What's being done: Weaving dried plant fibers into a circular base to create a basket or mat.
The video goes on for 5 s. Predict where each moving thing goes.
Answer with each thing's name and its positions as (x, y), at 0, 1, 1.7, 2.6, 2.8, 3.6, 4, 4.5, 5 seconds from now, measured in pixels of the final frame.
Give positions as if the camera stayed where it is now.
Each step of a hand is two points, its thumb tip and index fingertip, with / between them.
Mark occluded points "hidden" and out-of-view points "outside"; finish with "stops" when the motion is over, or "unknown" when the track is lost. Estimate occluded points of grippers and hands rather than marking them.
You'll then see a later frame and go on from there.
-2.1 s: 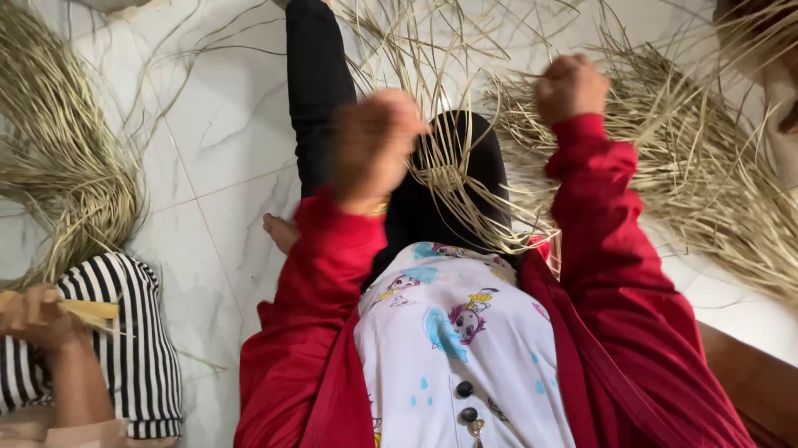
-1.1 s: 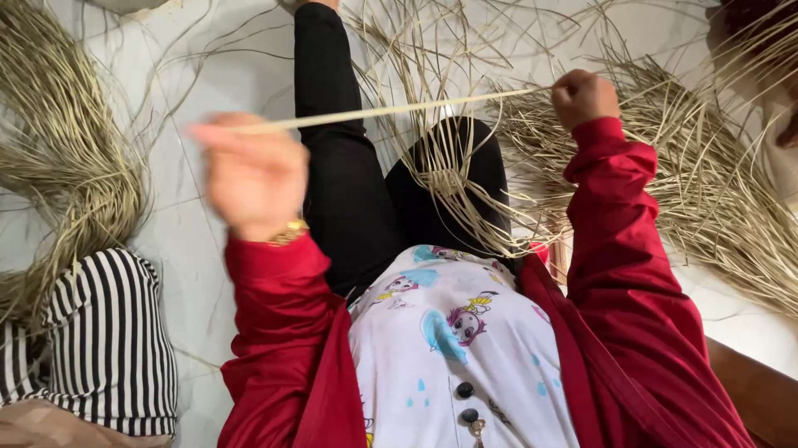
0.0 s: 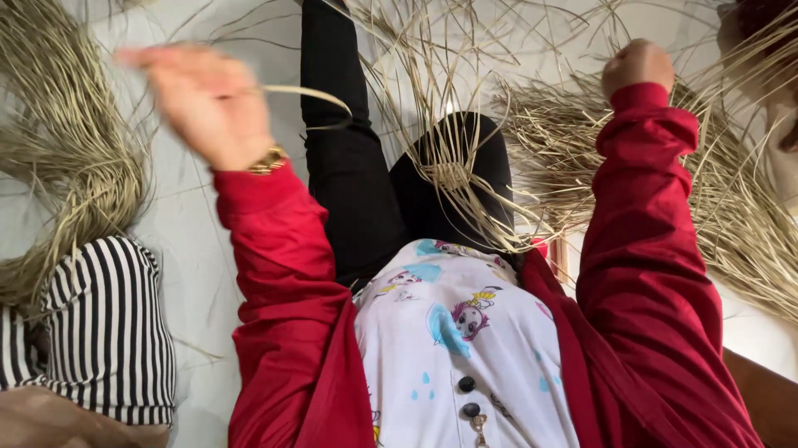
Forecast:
single dried fiber strand: (318, 95) (413, 103) hidden (444, 166) (443, 168) (450, 179) (440, 180) (488, 175) (463, 173)
left hand: (143, 66)/(170, 62) (255, 61)/(259, 56) (278, 43)/(288, 33) (431, 166)/(426, 168) (431, 168)/(429, 168) (434, 182)/(436, 181) (439, 180)/(438, 185) (435, 181)/(438, 184) (438, 174)/(439, 177)
right hand: (614, 65)/(607, 71) (566, 151)/(553, 149) (724, 106)/(713, 107) (458, 170)/(463, 170) (456, 169)/(462, 171) (470, 175)/(475, 176) (446, 176)/(445, 178) (442, 202)/(440, 189) (472, 182)/(479, 183)

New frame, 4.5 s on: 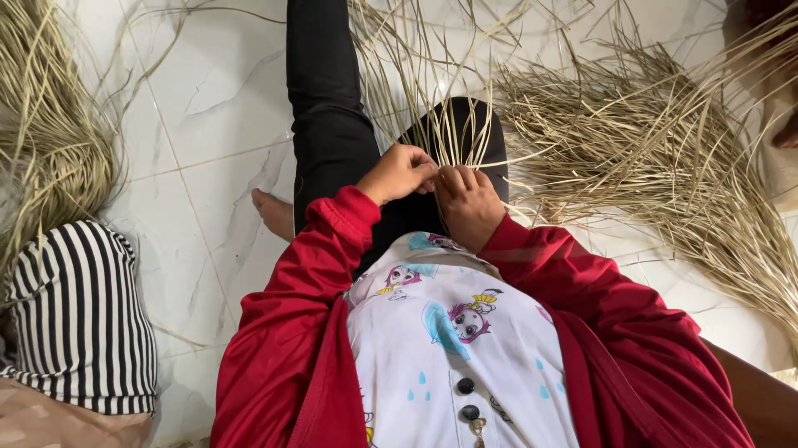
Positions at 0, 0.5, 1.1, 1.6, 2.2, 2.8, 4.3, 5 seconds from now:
single dried fiber strand: (486, 165) (460, 163) (454, 164) hidden hidden hidden hidden hidden
left hand: (431, 170)/(433, 173) (433, 162)/(435, 165) (434, 165)/(434, 170) (434, 167)/(435, 174) (436, 169)/(438, 170) (440, 166)/(445, 157) (440, 175)/(440, 180) (443, 172)/(436, 174)
right hand: (439, 193)/(436, 179) (469, 173)/(477, 174) (470, 176)/(468, 172) (461, 177)/(439, 171) (446, 180)/(446, 174) (447, 176)/(448, 171) (449, 181)/(449, 180) (450, 173)/(451, 171)

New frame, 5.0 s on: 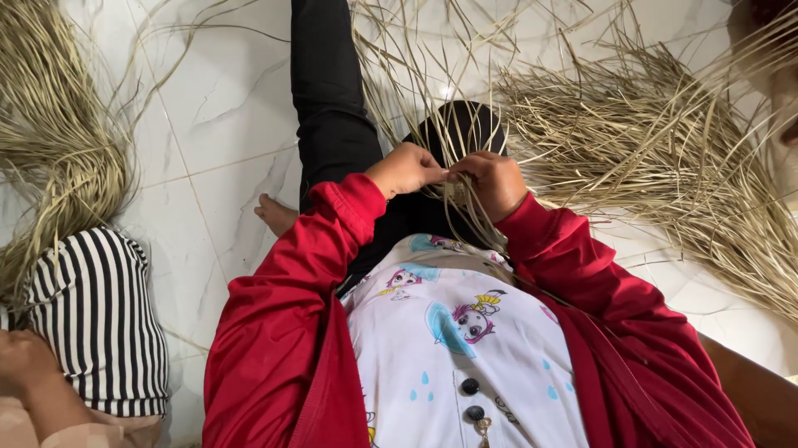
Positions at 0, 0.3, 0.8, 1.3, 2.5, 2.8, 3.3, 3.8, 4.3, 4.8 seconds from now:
small woven fiber base with long loose ends: (456, 190) (454, 177) (450, 170) (450, 181) (458, 195) (455, 192) (457, 197) (455, 197) (452, 192) (451, 186)
left hand: (445, 174)/(438, 176) (441, 146)/(442, 152) (443, 165)/(444, 167) (440, 170)/(441, 173) (446, 185)/(446, 187) (444, 182)/(447, 186) (443, 181)/(448, 180) (445, 186)/(450, 186) (451, 181)/(449, 184) (450, 171)/(450, 174)
right hand: (451, 175)/(452, 173) (443, 169)/(450, 168) (444, 166)/(444, 156) (451, 174)/(449, 168) (455, 196)/(457, 193) (454, 182)/(458, 176) (454, 200)/(456, 190) (458, 195)/(456, 191) (459, 183)/(456, 178) (464, 182)/(459, 180)

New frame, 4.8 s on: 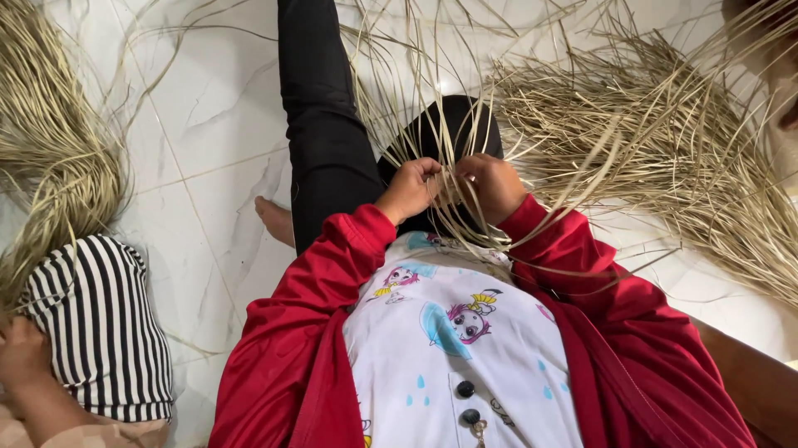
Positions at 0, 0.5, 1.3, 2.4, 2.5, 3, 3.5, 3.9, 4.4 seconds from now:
small woven fiber base with long loose ends: (448, 187) (447, 182) (435, 193) (459, 204) (461, 191) (457, 189) (452, 196) (440, 193) (442, 189)
left hand: (446, 171)/(446, 174) (448, 173)/(445, 174) (426, 174)/(432, 179) (404, 81)/(400, 90) (396, 69)/(394, 79) (442, 180)/(433, 179) (428, 191)/(432, 191) (417, 185)/(418, 187) (415, 169)/(416, 167)
right hand: (460, 181)/(455, 180) (474, 178)/(472, 172) (454, 210)/(445, 196) (522, 257)/(516, 264) (541, 282)/(547, 291) (543, 153)/(557, 174) (475, 40)/(460, 77) outside/(444, 18) (531, 118)/(523, 118)

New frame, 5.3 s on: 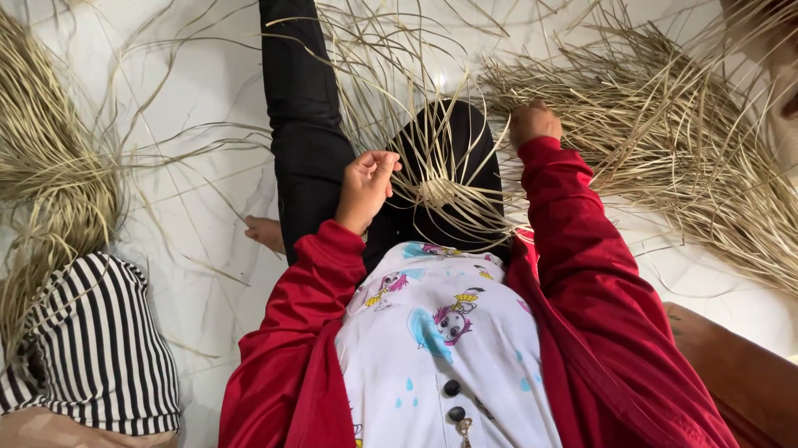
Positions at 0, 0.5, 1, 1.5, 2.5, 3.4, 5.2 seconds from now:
single dried fiber strand: hidden (548, 121) (415, 139) (386, 117) (427, 90) (402, 104) (478, 167)
left hand: (391, 155)/(397, 157) (398, 144)/(402, 142) (413, 127)/(407, 152) (332, 141)/(347, 168) (400, 94)/(395, 130) (361, 68)/(383, 64) (450, 216)/(457, 215)
right hand: (515, 124)/(511, 123) (523, 116)/(524, 110) (420, 144)/(418, 138) (491, 50)/(484, 54) (480, 59)/(469, 60) (423, 128)/(420, 159) (476, 120)/(469, 125)

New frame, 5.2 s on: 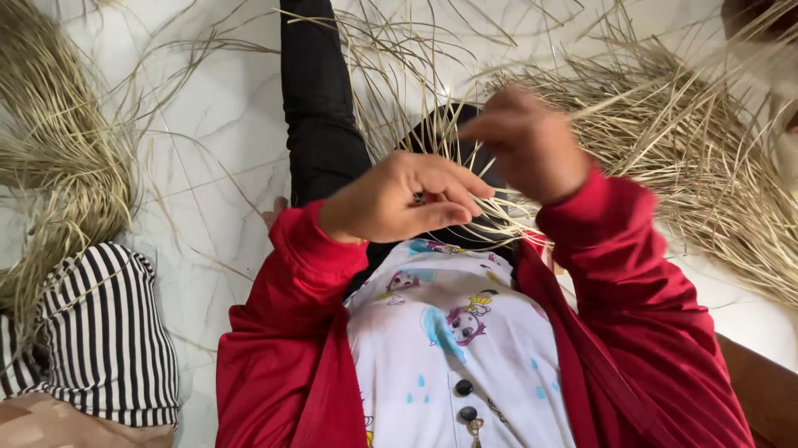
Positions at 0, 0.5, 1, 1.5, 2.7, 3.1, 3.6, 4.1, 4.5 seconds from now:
single dried fiber strand: (489, 168) (440, 182) (440, 184) (468, 178) (455, 183) hidden hidden hidden hidden
left hand: (462, 213)/(469, 212) (428, 185)/(427, 181) (425, 189)/(426, 188) (424, 185)/(425, 185) (435, 185)/(437, 188) (435, 182)/(437, 185) (442, 183)/(442, 184) (439, 180)/(445, 182) (446, 181)/(450, 183)
right hand: (487, 123)/(480, 128) (455, 182)/(456, 181) (457, 184)/(458, 185) (495, 173)/(498, 173) (465, 193)/(459, 187) (464, 194)/(461, 184) (455, 170)/(448, 171) (462, 174)/(451, 171) (462, 174)/(457, 175)

